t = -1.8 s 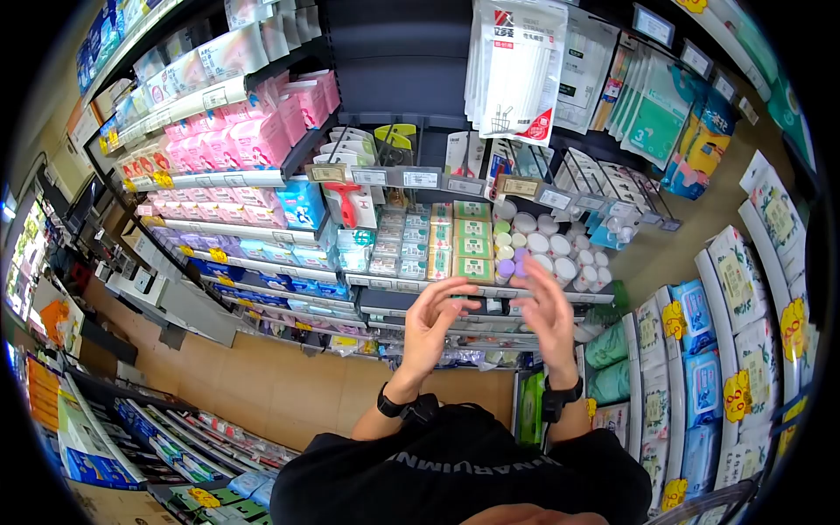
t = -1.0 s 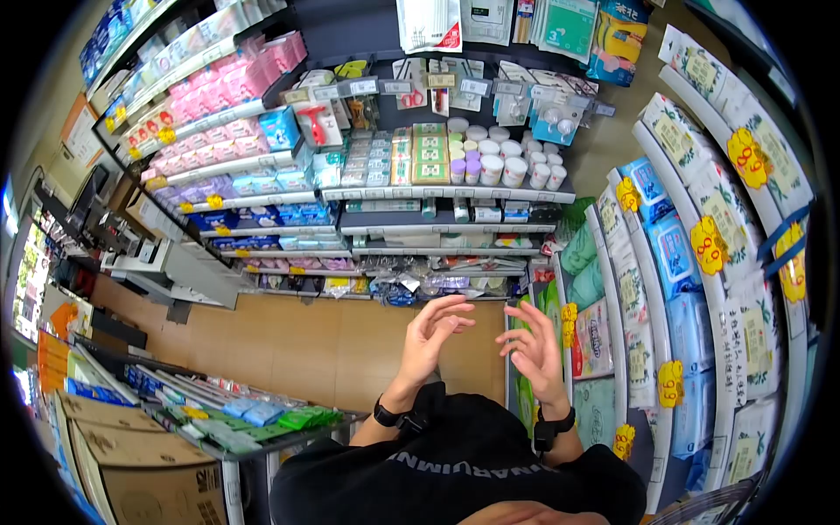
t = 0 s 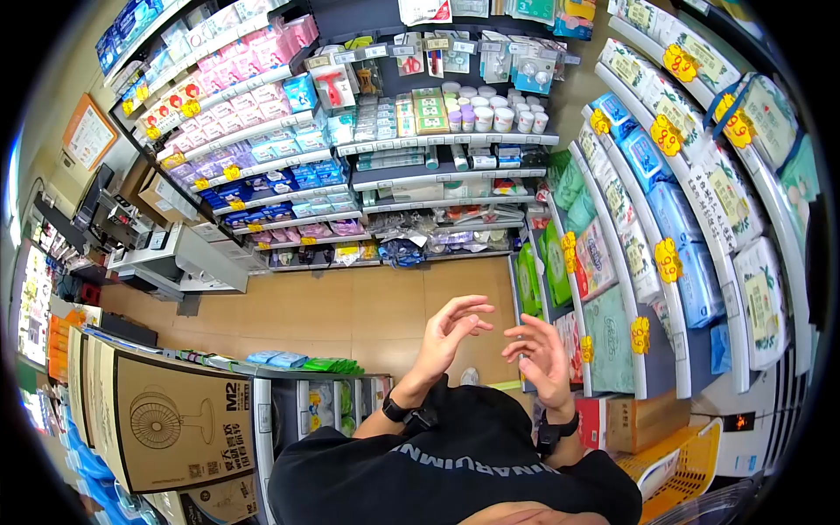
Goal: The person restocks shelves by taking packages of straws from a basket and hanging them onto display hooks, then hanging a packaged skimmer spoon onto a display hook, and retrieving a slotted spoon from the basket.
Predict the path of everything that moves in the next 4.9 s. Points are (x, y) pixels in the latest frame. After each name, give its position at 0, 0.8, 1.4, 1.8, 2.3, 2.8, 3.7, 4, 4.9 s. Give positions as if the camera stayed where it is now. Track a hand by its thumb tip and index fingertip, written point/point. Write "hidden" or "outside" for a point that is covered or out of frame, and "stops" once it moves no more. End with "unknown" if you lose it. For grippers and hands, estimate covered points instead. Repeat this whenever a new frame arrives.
white package of straws with red logo: (658, 474) (658, 474) (658, 474) (658, 474) (658, 474) (655, 481) (686, 480) (694, 475) (602, 420)
left hand: (477, 318)/(484, 298) (511, 434)/(527, 418) (602, 491)/(616, 479) (673, 500)/(677, 496) (667, 471)/(664, 464) (658, 472)/(652, 468) (682, 471)/(681, 469) (687, 467)/(687, 464) (569, 433)/(571, 426)
right hand: (520, 361)/(526, 315) (524, 488)/(549, 452) outside/(619, 512) outside outside outside outside/(682, 518) (679, 517)/(691, 509) (613, 458)/(628, 437)

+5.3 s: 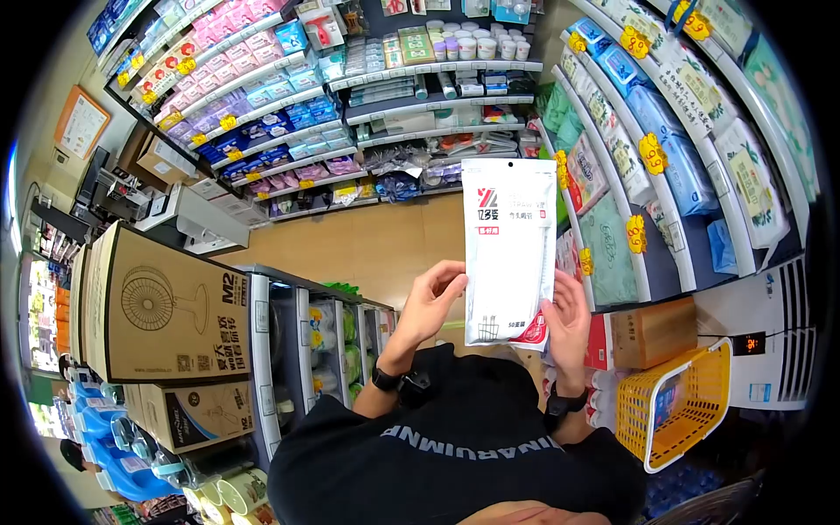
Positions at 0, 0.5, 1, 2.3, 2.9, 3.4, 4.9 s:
white package of straws with red logo: (508, 253) (512, 224) (538, 200) (548, 179) (550, 190) stops
left hand: (466, 278)/(473, 271) (472, 250)/(478, 243) (510, 225)/(509, 214) (523, 199)/(512, 189) (514, 204)/(512, 193) stops
right hand: (544, 302)/(555, 272) (548, 266)/(556, 236) (566, 240)/(571, 207) (578, 211)/(573, 188) (585, 218)/(581, 194) stops

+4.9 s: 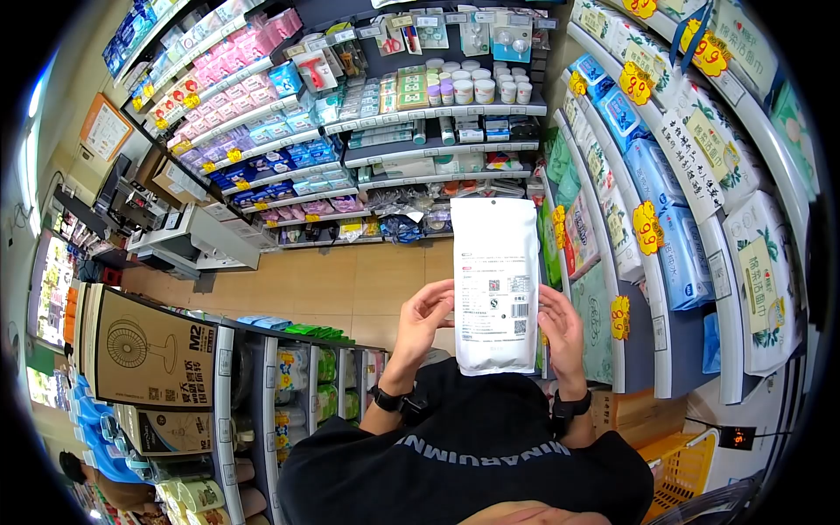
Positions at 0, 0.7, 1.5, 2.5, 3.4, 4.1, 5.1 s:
white package of straws with red logo: (495, 286) (493, 296) (494, 302) (478, 281) (423, 182) (383, 36) outside
left hand: (452, 299)/(457, 282) (469, 311)/(471, 291) (493, 320)/(471, 293) (448, 296)/(447, 284) (410, 235)/(404, 224) (364, 75)/(355, 64) outside
right hand: (539, 315)/(539, 288) (517, 323)/(524, 298) (510, 335)/(509, 308) (504, 341)/(501, 319) (453, 239)/(451, 226) (394, 70)/(402, 55) outside

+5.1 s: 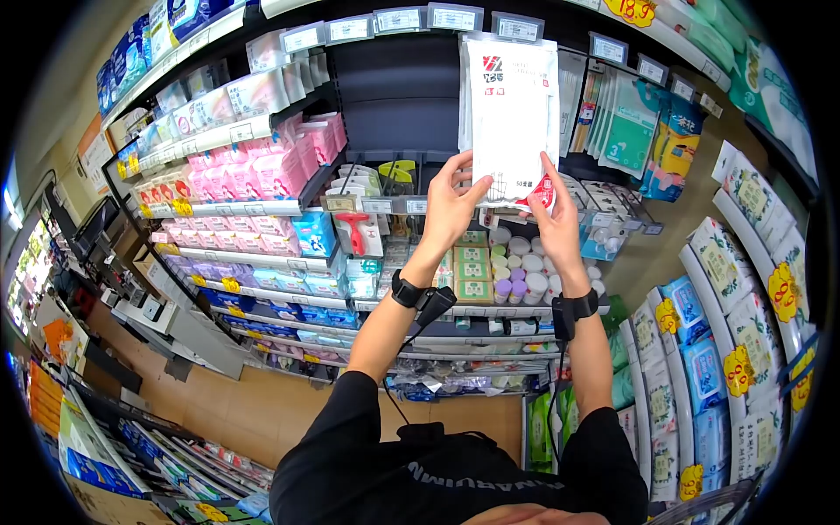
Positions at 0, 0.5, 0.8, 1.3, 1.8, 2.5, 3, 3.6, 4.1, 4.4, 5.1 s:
left hand: (491, 181)/(476, 154) (492, 170)/(477, 146) (494, 172)/(475, 146) (477, 196)/(460, 171) (464, 297)/(457, 267) (492, 422)/(495, 402) outside/(528, 508) outside outside outside unknown
right hand: (532, 195)/(544, 155) (533, 185)/(546, 146) (533, 183)/(545, 146) (523, 175)/(533, 142) (515, 316)/(529, 263) (570, 441)/(583, 394) outside/(608, 510) outside outside unknown

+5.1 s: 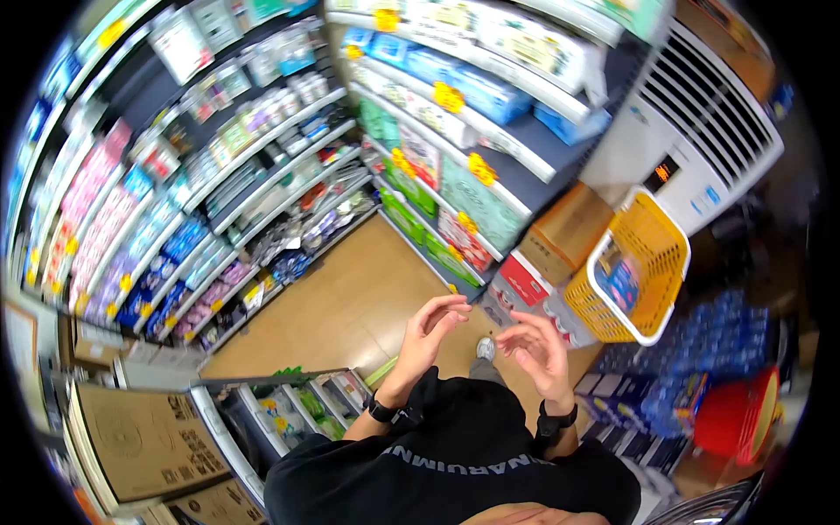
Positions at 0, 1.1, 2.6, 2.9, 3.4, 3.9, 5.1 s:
skimmer spoon in clear bag with black label: hidden (641, 239) (608, 247) (616, 248) (630, 247) (650, 256) (501, 244)
left hand: (456, 315)/(464, 299) (671, 260)/(665, 263) (607, 271)/(607, 244) (620, 264)/(616, 256) (641, 238)/(637, 231) (660, 243)/(658, 239) (469, 250)/(477, 241)
right hand: (515, 353)/(515, 313) (679, 317)/(683, 297) (679, 307)/(681, 289) (676, 303)/(680, 286) (674, 297)/(677, 284) (687, 277)/(696, 260) (570, 265)/(567, 260)

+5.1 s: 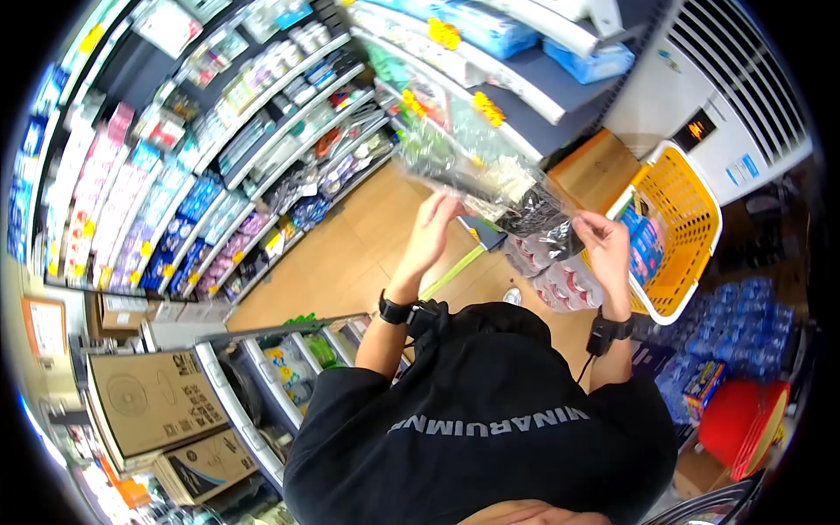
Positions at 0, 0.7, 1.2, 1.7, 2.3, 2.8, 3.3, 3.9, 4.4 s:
skimmer spoon in clear bag with black label: (496, 193) (343, 233) (317, 202) (287, 159) (258, 151) (201, 129) (151, 97) (138, 82) (137, 82)
left hand: (453, 200)/(465, 189) (311, 256)/(312, 233) (291, 220)/(289, 203) (271, 168)/(262, 161) (244, 156)/(236, 154) (186, 137)/(179, 136) (133, 110)/(129, 107) (121, 96)/(118, 92) (124, 97)/(123, 93)
right hand: (576, 223)/(574, 217) (397, 286)/(394, 272) (364, 238)/(360, 231) (333, 173)/(329, 169) (307, 158)/(308, 160) (232, 132)/(232, 135) (168, 111)/(169, 112) (150, 96)/(150, 97) (148, 95)/(148, 97)

